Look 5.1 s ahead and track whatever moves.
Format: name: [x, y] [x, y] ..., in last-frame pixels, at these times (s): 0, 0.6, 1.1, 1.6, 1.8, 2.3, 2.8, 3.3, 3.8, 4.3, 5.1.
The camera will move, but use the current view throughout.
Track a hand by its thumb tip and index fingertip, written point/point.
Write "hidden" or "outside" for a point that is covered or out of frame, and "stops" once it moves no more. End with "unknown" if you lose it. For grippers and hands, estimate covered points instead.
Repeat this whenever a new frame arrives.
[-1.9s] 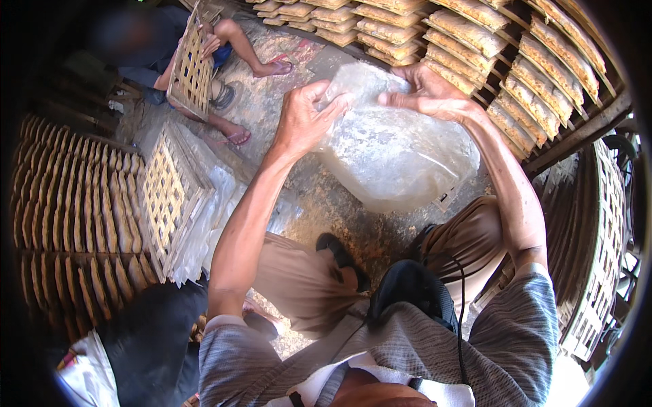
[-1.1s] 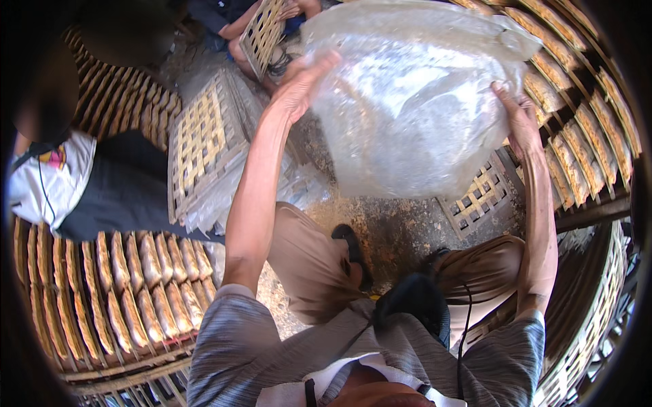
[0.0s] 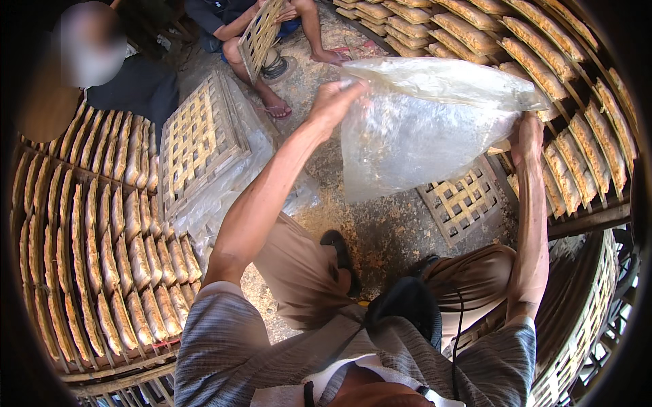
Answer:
translucent plastic sheet: [428, 120] [393, 154] [384, 187] [407, 179] [412, 175] [426, 169] [419, 162] [419, 147] [421, 149] [406, 118] [415, 105]
left hand: [365, 86]/[367, 90] [398, 121]/[404, 125] [394, 138]/[399, 139] [405, 158]/[400, 151] [415, 141]/[407, 142] [419, 163]/[410, 154] [396, 160]/[389, 145] [372, 132]/[366, 123] [343, 131]/[336, 123] [304, 69]/[308, 73] [314, 90]/[311, 108]
right hand: [520, 104]/[509, 103] [422, 134]/[440, 89] [413, 136]/[412, 116] [466, 102]/[460, 108] [467, 103]/[464, 116] [477, 100]/[466, 103] [496, 97]/[488, 99] [510, 95]/[503, 104] [538, 101]/[529, 115] [533, 114]/[530, 125] [535, 106]/[527, 109]

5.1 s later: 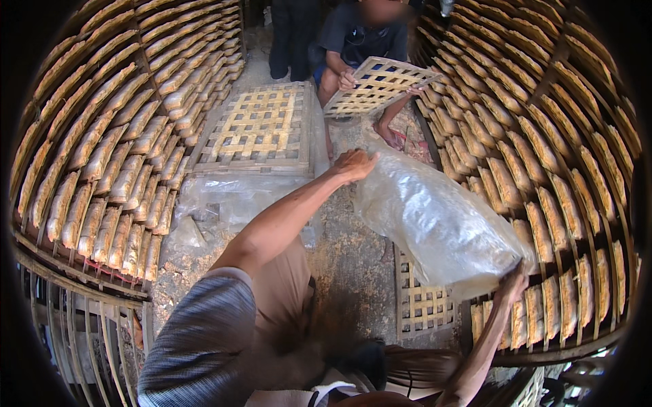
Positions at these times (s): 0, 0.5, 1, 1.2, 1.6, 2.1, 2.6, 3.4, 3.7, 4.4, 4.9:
translucent plastic sheet: [440, 219] [387, 287] [328, 107] [281, 102] [257, 119] [256, 114] [256, 119] [274, 146] stops
woven bamboo lattice tray: [426, 295] [426, 295] [426, 295] [426, 295] [426, 295] [426, 295] [426, 295] [426, 295] [426, 295] [453, 269] [477, 267]
left hand: [379, 162]/[363, 172] [411, 247]/[411, 238] [255, 93]/[269, 71] [232, 113]/[229, 104] [227, 120]/[211, 121] [221, 110]/[210, 122] [225, 177]/[230, 153] [289, 160]/[290, 136] [290, 169]/[295, 140] [270, 181]/[277, 156] [275, 186]/[283, 155]
right hand: [523, 259]/[515, 258] [394, 275]/[383, 254] [281, 192]/[264, 172] [248, 184]/[239, 165] [301, 149]/[316, 117] [311, 147]/[298, 138] [320, 154]/[304, 148] [439, 231]/[441, 235] [400, 284]/[409, 285] [410, 290]/[419, 283] [486, 273]/[487, 278]

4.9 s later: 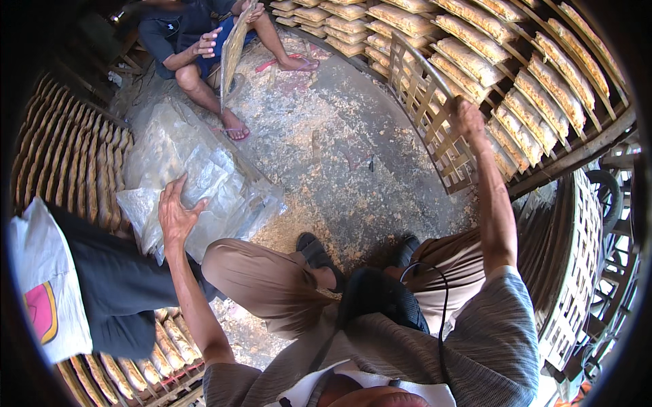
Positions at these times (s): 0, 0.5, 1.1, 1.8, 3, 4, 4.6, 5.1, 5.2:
woven bamboo lattice tray: [430, 114] [424, 109] [364, 74] [305, 75] [304, 84] [290, 76] [301, 79] [298, 73] [298, 74]
left hand: [203, 199]/[185, 173] [199, 191]/[181, 167] [266, 95]/[272, 94] [232, 122]/[251, 122] [225, 124]/[247, 129] [219, 124]/[242, 125] [217, 120]/[241, 119] [223, 122]/[244, 124] [227, 123]/[246, 125]
right hand: [456, 110]/[461, 113] [467, 106]/[471, 124] [453, 101]/[441, 111] [446, 69]/[447, 50] [438, 79]/[440, 77] [430, 78]/[428, 70] [417, 109]/[431, 114] [434, 76]/[429, 68] [437, 78]/[433, 74]

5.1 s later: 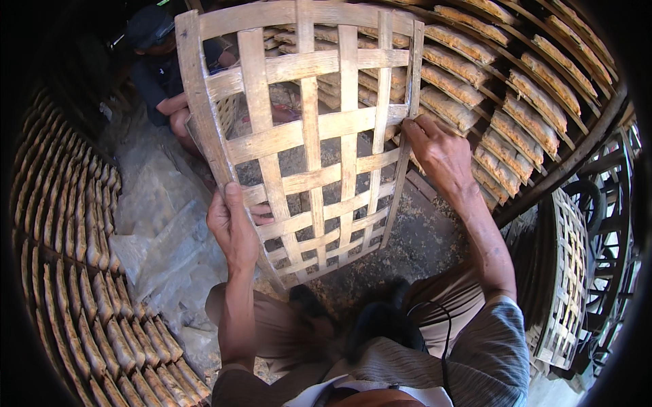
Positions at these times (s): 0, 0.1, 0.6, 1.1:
woven bamboo lattice tray: [314, 151] [315, 152] [296, 148] [307, 146]
right hand: [419, 134]/[415, 127] [421, 135]/[418, 132] [404, 155]/[413, 153] [409, 123]/[411, 121]

